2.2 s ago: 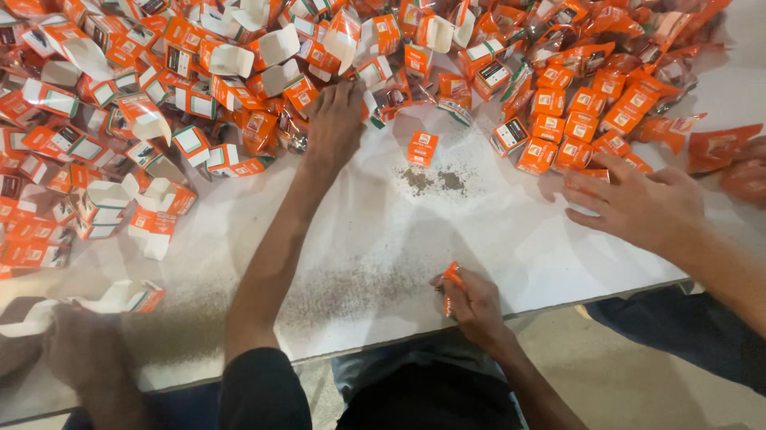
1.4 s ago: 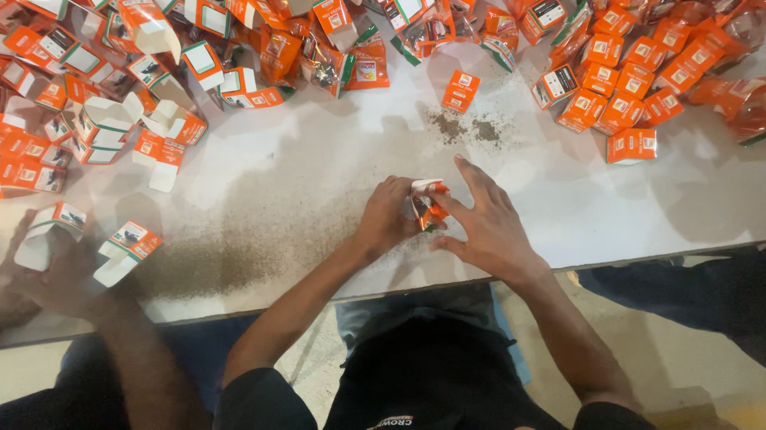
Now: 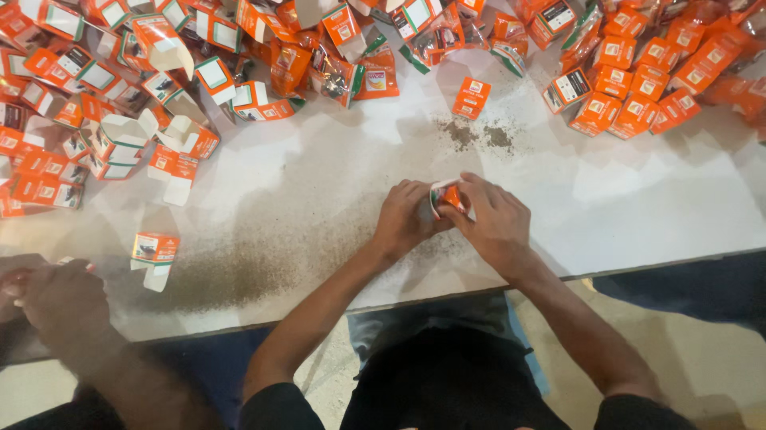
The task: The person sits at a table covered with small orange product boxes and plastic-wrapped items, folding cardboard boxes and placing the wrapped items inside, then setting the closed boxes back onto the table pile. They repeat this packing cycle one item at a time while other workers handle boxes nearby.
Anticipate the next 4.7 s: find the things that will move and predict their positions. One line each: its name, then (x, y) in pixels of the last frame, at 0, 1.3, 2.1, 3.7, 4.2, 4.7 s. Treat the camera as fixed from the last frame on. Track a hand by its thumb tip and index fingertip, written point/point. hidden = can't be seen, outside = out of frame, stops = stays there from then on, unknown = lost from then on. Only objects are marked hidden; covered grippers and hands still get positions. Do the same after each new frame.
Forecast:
small orange cardboard box: (446, 199) (438, 196) (443, 201) (549, 128) stops
left hand: (454, 226)/(446, 188) (443, 221)/(448, 202) (441, 220)/(444, 208) (414, 102)/(382, 44) (423, 121)/(388, 57) (455, 176)/(400, 104)
right hand: (443, 207)/(456, 187) (452, 223)/(451, 206) (458, 217)/(457, 205) unknown

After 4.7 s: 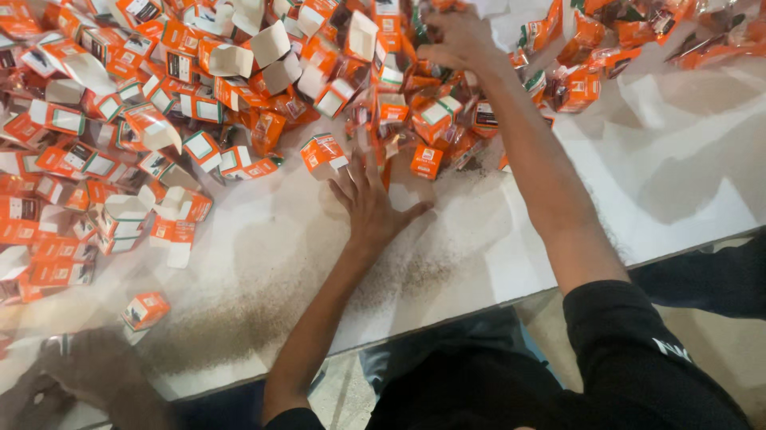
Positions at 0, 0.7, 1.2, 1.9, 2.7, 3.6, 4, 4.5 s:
closed orange cardboard box: (426, 160) (434, 209) (465, 198) (529, 166) (529, 166) hidden hidden hidden
small orange cardboard box: hidden (410, 246) (438, 232) (403, 262) (414, 252) (419, 255) (422, 249) (427, 256)
orange plastic-wrapped item: hidden hidden hidden (386, 230) (486, 252) (417, 259) stops
small orange cardboard box: hidden (326, 264) (310, 267) (283, 271) stops
left hand: (432, 208)/(366, 147) (407, 230)/(365, 179) (380, 255)/(367, 220) (413, 290)/(355, 260) (428, 279)/(407, 238) (431, 275)/(411, 243) (427, 276)/(411, 249) (437, 281)/(412, 245)

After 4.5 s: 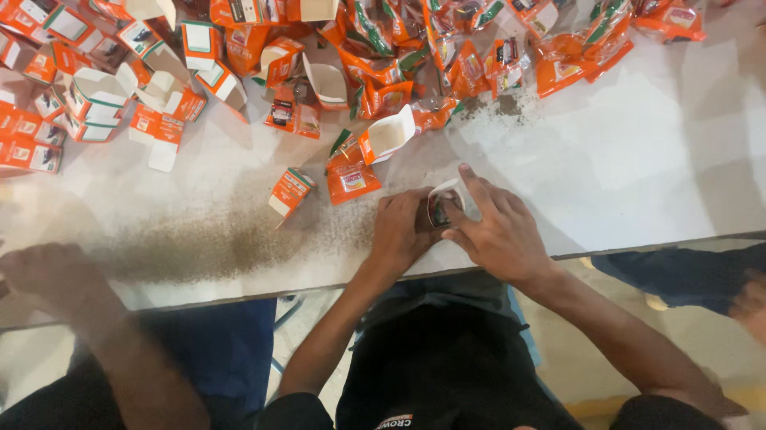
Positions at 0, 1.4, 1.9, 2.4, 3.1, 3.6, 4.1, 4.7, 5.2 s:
small orange cardboard box: (444, 205) (438, 205) (433, 211) (431, 209) (458, 190) (588, 96) stops
small orange cardboard box: (288, 192) (288, 192) (288, 192) (288, 192) (288, 192) (305, 191) (434, 186) (460, 206) (475, 196)
orange plastic-wrapped item: (349, 172) (349, 172) (349, 172) (349, 172) (349, 172) (349, 155) (523, 226) (492, 201) (470, 202)
left hand: (449, 234)/(431, 191) (436, 229)/(437, 215) (430, 233)/(426, 227) (438, 231)/(433, 219) (376, 211)/(366, 194) (323, 203)/(291, 168) (424, 214)/(439, 194) (464, 229)/(451, 177) (466, 219)/(474, 154)
right hand: (448, 236)/(445, 205) (454, 224)/(447, 206) (452, 232)/(443, 219) (454, 229)/(446, 217) (472, 207)/(474, 198) (345, 190)/(316, 160) (514, 216)/(506, 194) (483, 216)/(487, 206) (473, 204)/(472, 190)

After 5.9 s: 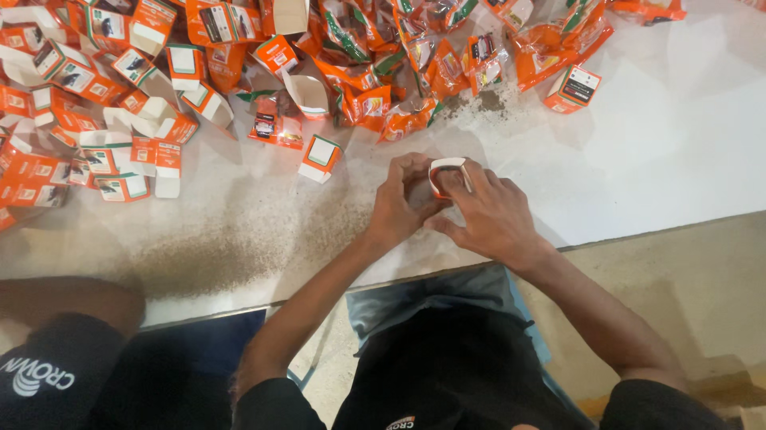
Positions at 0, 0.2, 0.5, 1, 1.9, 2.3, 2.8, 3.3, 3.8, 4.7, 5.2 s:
small orange cardboard box: (446, 180) (448, 171) (439, 161) (431, 149) (417, 155) (414, 155) (420, 157) (484, 105) (514, 69) stops
small orange cardboard box: (320, 156) (320, 156) (320, 156) (320, 156) (320, 156) (320, 156) (320, 156) (318, 143) (354, 163) (403, 127) (398, 120)
orange plastic-wrapped item: (409, 119) (409, 119) (409, 119) (409, 119) (409, 119) (409, 119) (409, 119) (409, 119) (389, 143) (451, 136) (404, 144)
left hand: (447, 202)/(424, 156) (442, 194)/(430, 157) (433, 190)/(435, 153) (431, 173)/(431, 152) (416, 172)/(411, 158) (415, 180)/(410, 168) (414, 178)/(411, 169) (367, 168)/(340, 135) (349, 188)/(325, 147) (412, 152)/(394, 128) (410, 165)/(404, 122)
right hand: (435, 220)/(445, 179) (448, 201)/(460, 159) (447, 190)/(443, 163) (438, 178)/(434, 150) (431, 168)/(420, 145) (429, 171)/(422, 159) (430, 175)/(421, 161) (468, 134)/(467, 112) (385, 149)/(381, 108) (444, 128)/(451, 113) (403, 150)/(400, 121)

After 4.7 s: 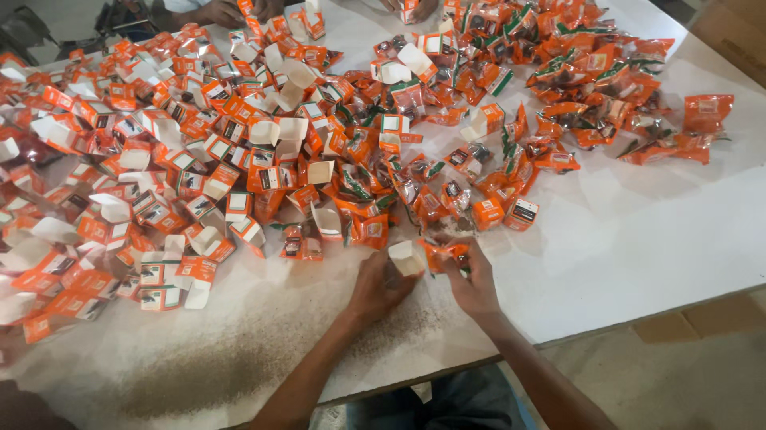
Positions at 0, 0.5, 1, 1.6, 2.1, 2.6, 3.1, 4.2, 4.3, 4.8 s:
small orange cardboard box: (407, 258) (402, 251) (402, 254) (390, 248) (382, 241) (384, 242) (388, 253) stops
orange plastic-wrapped item: (446, 254) (411, 262) (408, 262) (390, 256) (383, 247) hidden hidden hidden hidden hidden
left hand: (416, 276)/(400, 257) (415, 286)/(409, 250) (417, 280)/(408, 247) (405, 265)/(387, 236) (387, 251)/(373, 229) (386, 260)/(388, 239) (391, 261)/(385, 249) (382, 252)/(380, 246) (383, 253)/(380, 247) (383, 268)/(381, 258)
right hand: (440, 252)/(445, 241) (409, 271)/(406, 248) (426, 275)/(404, 255) (396, 257)/(395, 251) (390, 261)/(393, 223) (392, 263)/(383, 240) (394, 262)/(388, 246) (390, 248)/(381, 238) (392, 255)/(381, 238) (398, 269)/(388, 246)

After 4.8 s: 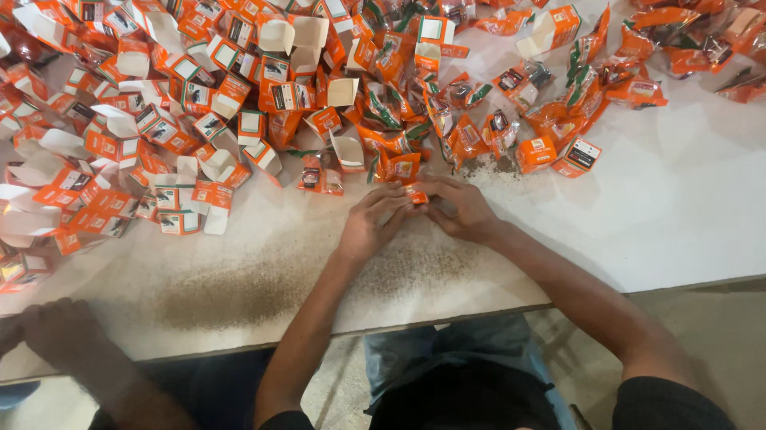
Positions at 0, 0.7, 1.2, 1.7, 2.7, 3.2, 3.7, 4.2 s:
small orange cardboard box: (415, 195) (415, 195) (469, 169) (488, 163) stops
small orange cardboard box: (347, 152) (347, 152) (347, 152) (378, 181) (439, 222) (440, 202) (444, 207) (436, 193)
orange plastic-wrapped item: (397, 166) (397, 166) (397, 166) (413, 227) (435, 222) (439, 203) (445, 211) hidden
left hand: (408, 209)/(407, 198) (412, 222)/(412, 209) (384, 186)/(345, 151) (392, 202)/(366, 170) (439, 246)/(435, 208) (432, 224)/(428, 193) (442, 231)/(444, 197) (434, 214)/(437, 186)
right hand: (424, 211)/(416, 185) (434, 205)/(423, 197) (451, 184)/(448, 166) (418, 234)/(413, 196) (441, 236)/(441, 220) (430, 239)/(435, 203) (452, 227)/(456, 196) (443, 218)/(430, 188)

